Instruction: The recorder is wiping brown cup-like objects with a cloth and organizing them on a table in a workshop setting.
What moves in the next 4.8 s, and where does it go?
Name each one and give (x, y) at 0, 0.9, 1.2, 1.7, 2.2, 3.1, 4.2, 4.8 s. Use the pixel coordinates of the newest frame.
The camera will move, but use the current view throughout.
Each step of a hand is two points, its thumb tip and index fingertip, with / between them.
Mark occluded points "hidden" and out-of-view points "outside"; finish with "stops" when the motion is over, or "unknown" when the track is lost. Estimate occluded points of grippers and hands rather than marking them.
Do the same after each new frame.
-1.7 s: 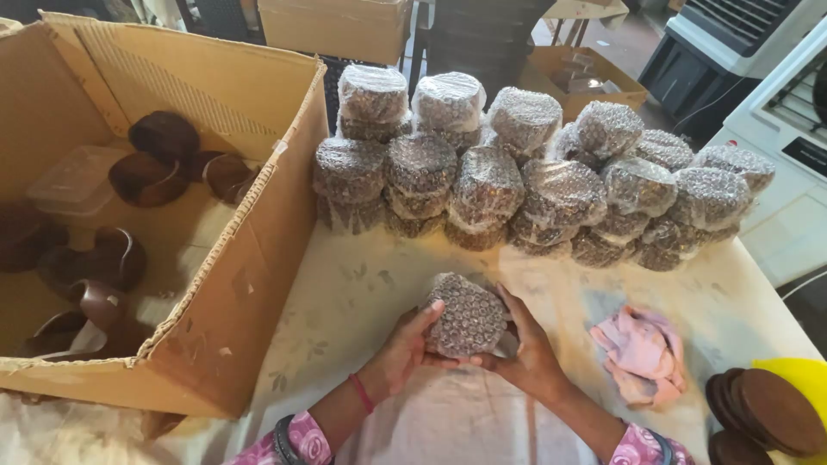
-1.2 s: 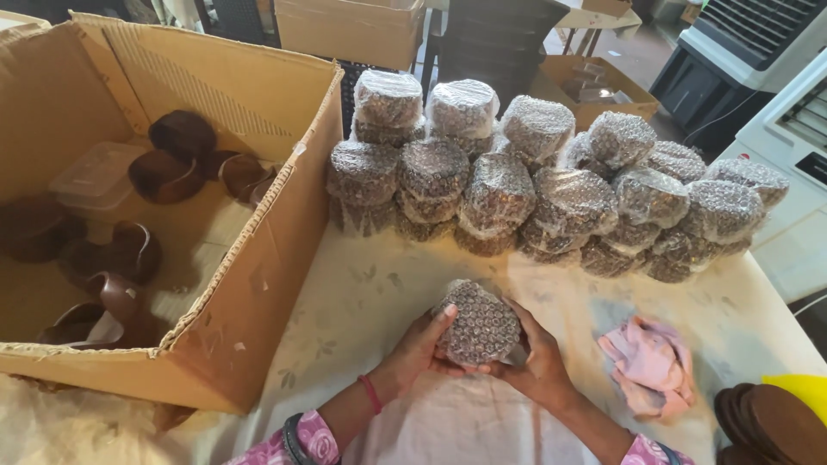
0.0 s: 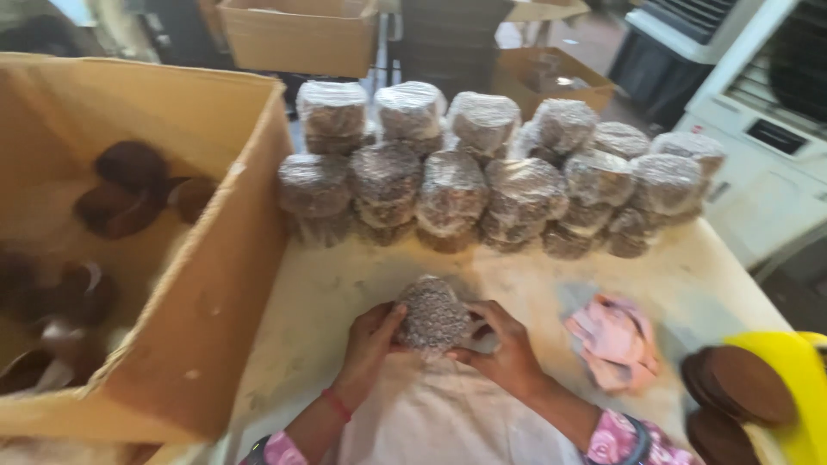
bubble-wrapped round bundle: (433, 314) (336, 167) (310, 139) (310, 150) (315, 147) (304, 146) (308, 155) (308, 155)
left hand: (400, 308)/(411, 306) (297, 171)/(301, 178) (289, 142)/(257, 147) (320, 170)/(276, 152) (331, 178)/(316, 135) (331, 194)/(311, 143) (176, 188)/(161, 121) (35, 244)/(24, 218)
right hand: (450, 355)/(465, 306) (444, 332)/(447, 309) (443, 337)/(446, 321) (445, 341)/(445, 328) (445, 342)/(444, 328) (444, 340)/(444, 329) (448, 346)/(448, 335) (451, 342)/(448, 334)

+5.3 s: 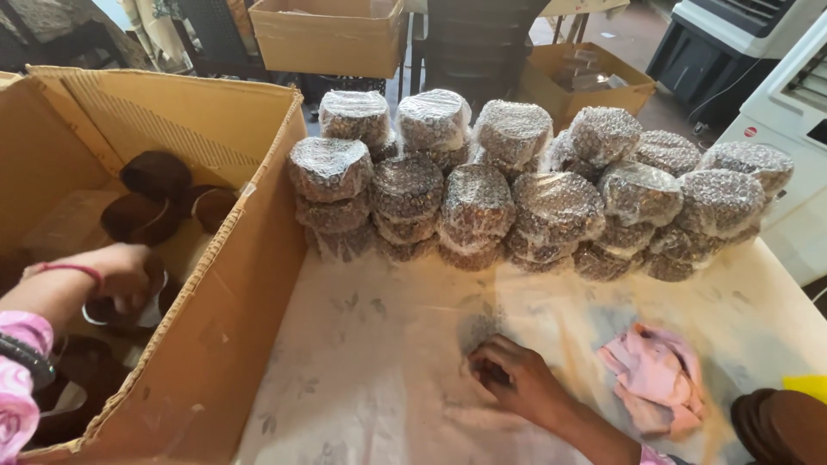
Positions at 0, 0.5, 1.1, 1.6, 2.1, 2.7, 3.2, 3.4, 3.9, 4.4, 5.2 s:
brown wooden cup-like holder: (125, 297) (136, 285) (131, 137) outside (289, 267) (480, 333) (473, 317) (461, 346) (479, 350) (460, 355) (457, 349)
pink cloth: (653, 377) (653, 377) (653, 377) (653, 377) (653, 377) (629, 366) (473, 344) (462, 328) (496, 320) (463, 330) (466, 330)
left hand: (144, 291)/(155, 293) (114, 260)/(104, 262) (113, 136)/(130, 136) outside unknown
right hand: (478, 375)/(473, 365) (477, 377)/(472, 367) (476, 376)/(475, 364) (474, 372)/(473, 360) (491, 393)/(486, 376) (610, 388)/(621, 350) (483, 377)/(471, 357) (459, 356)/(459, 323) (515, 321)/(497, 305) (465, 362)/(455, 337) (476, 353)/(469, 324)

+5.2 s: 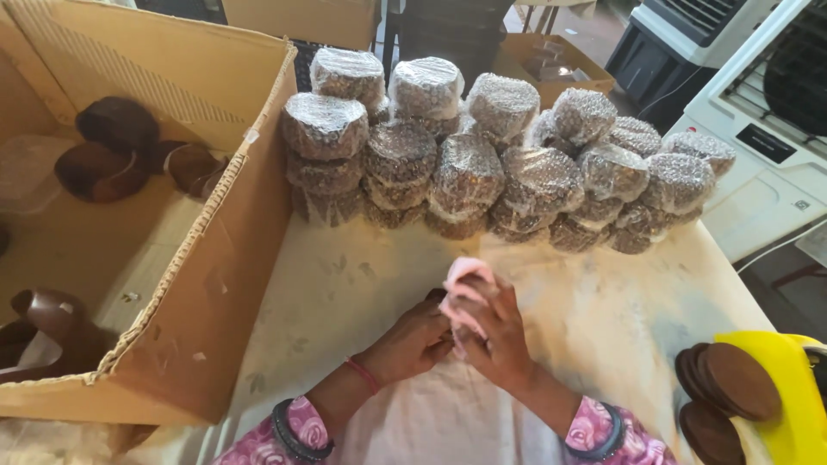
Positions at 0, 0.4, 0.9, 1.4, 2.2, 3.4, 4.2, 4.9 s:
brown wooden cup-like holder: (442, 310) (473, 306) (446, 317) (427, 272) (435, 293) (430, 303) (448, 309) (440, 306)
pink cloth: (464, 285) (487, 296) (479, 305) (450, 283) (462, 288) (453, 292) (472, 305) (458, 288)
left hand: (453, 344)/(460, 328) (458, 350)/(481, 322) (447, 368)/(458, 284) (430, 279)/(440, 268) (452, 327)/(451, 293) (440, 337)/(433, 321) (458, 347)/(446, 315) (439, 341)/(450, 311)
right hand: (468, 310)/(462, 281) (485, 282)/(473, 260) (460, 306)/(474, 270) (444, 311)/(449, 271) (465, 300)/(469, 265) (464, 298)/(459, 267) (478, 289)/(476, 271) (465, 293)/(461, 265)

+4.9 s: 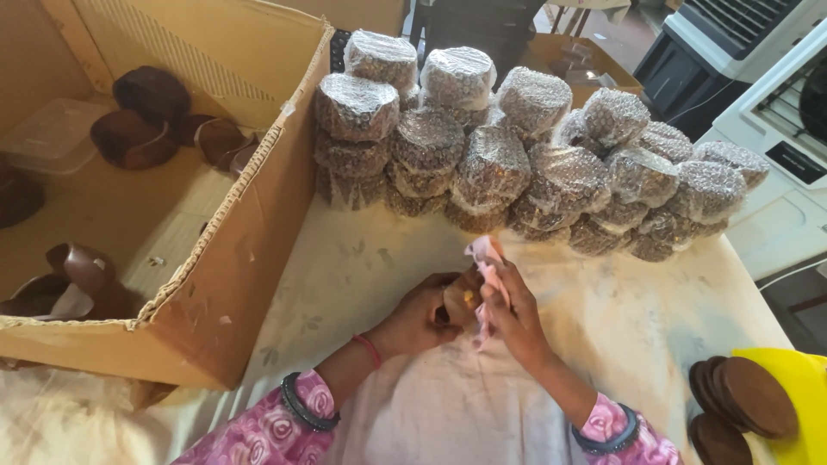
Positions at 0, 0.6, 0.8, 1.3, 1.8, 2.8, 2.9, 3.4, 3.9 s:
brown wooden cup-like holder: (461, 300) (474, 288) (467, 287) (468, 292) (458, 302) (449, 265) (457, 269) (471, 284) (451, 280)
pink cloth: (488, 278) (497, 293) (482, 291) (493, 300) (479, 286) (449, 297) (453, 289) (502, 309) (484, 329)
left hand: (458, 334)/(471, 305) (468, 335)/(457, 249) (478, 337)/(471, 296) (464, 335)/(464, 316) (468, 343)/(471, 332) (451, 313)/(454, 307) (456, 323)/(459, 312) (457, 327)/(452, 302) (444, 268)/(428, 241)
right hand: (488, 289)/(486, 261) (476, 310)/(487, 273) (477, 315)/(469, 281) (501, 277)/(486, 266) (481, 315)/(467, 287) (455, 335)/(443, 298) (455, 326)/(442, 295) (510, 270)/(495, 257) (487, 303)/(484, 274)

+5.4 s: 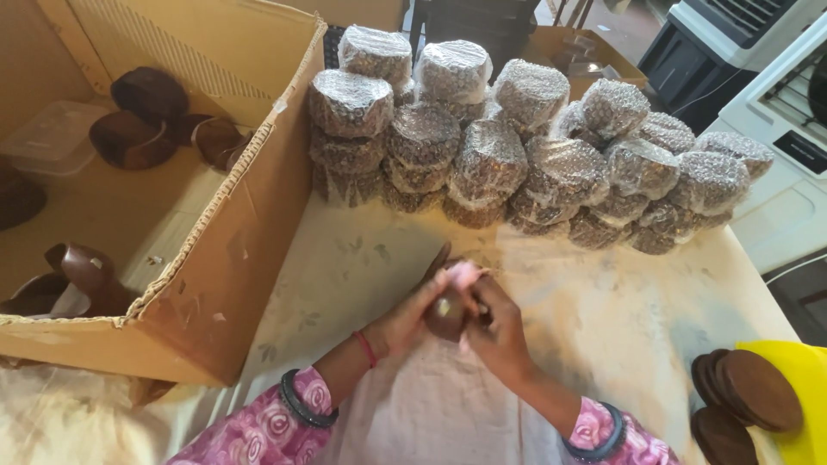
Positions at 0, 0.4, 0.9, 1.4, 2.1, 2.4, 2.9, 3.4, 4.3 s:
brown wooden cup-like holder: (448, 306) (460, 288) (453, 280) (457, 288) (451, 304) (453, 298) (459, 294) (457, 303) (458, 288)
pink cloth: (464, 279) (454, 337) (452, 322) (466, 306) (464, 280) (476, 312) (459, 322) (469, 293) (464, 320)
left hand: (447, 274)/(462, 256) (454, 278)/(473, 254) (446, 273)/(452, 242) (443, 267)/(475, 268) (443, 274)/(472, 270) (452, 277)/(463, 256) (456, 283)/(450, 248) (456, 281)/(455, 246) (463, 289)/(447, 243)

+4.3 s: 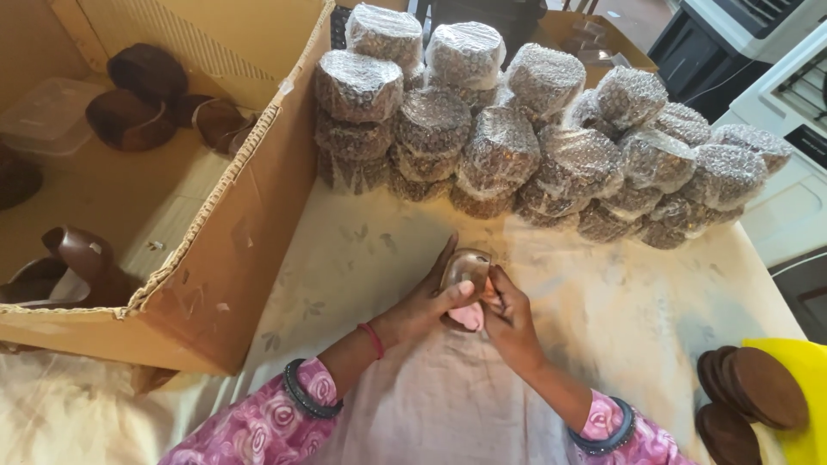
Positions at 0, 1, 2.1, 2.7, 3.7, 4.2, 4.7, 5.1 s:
brown wooden cup-like holder: (464, 282) (457, 304) (450, 282) (458, 283) (461, 300) (453, 282) stops
pink cloth: (469, 314) (477, 265) (477, 270) (463, 318) (492, 267) (484, 294) (473, 269) (467, 318)
left hand: (469, 282)/(453, 236) (466, 272)/(481, 262) (452, 252)/(473, 253) (466, 274)/(457, 236) (477, 286)/(477, 249) (449, 263)/(462, 245) (455, 262)/(458, 233) (445, 262)/(456, 238)
right hand: (474, 307)/(469, 270) (475, 289)/(479, 257) (475, 297)/(470, 271) (474, 316)/(468, 304) (488, 285)/(499, 255) (478, 294)/(483, 276) (468, 311)/(458, 287) (471, 322)/(456, 301)

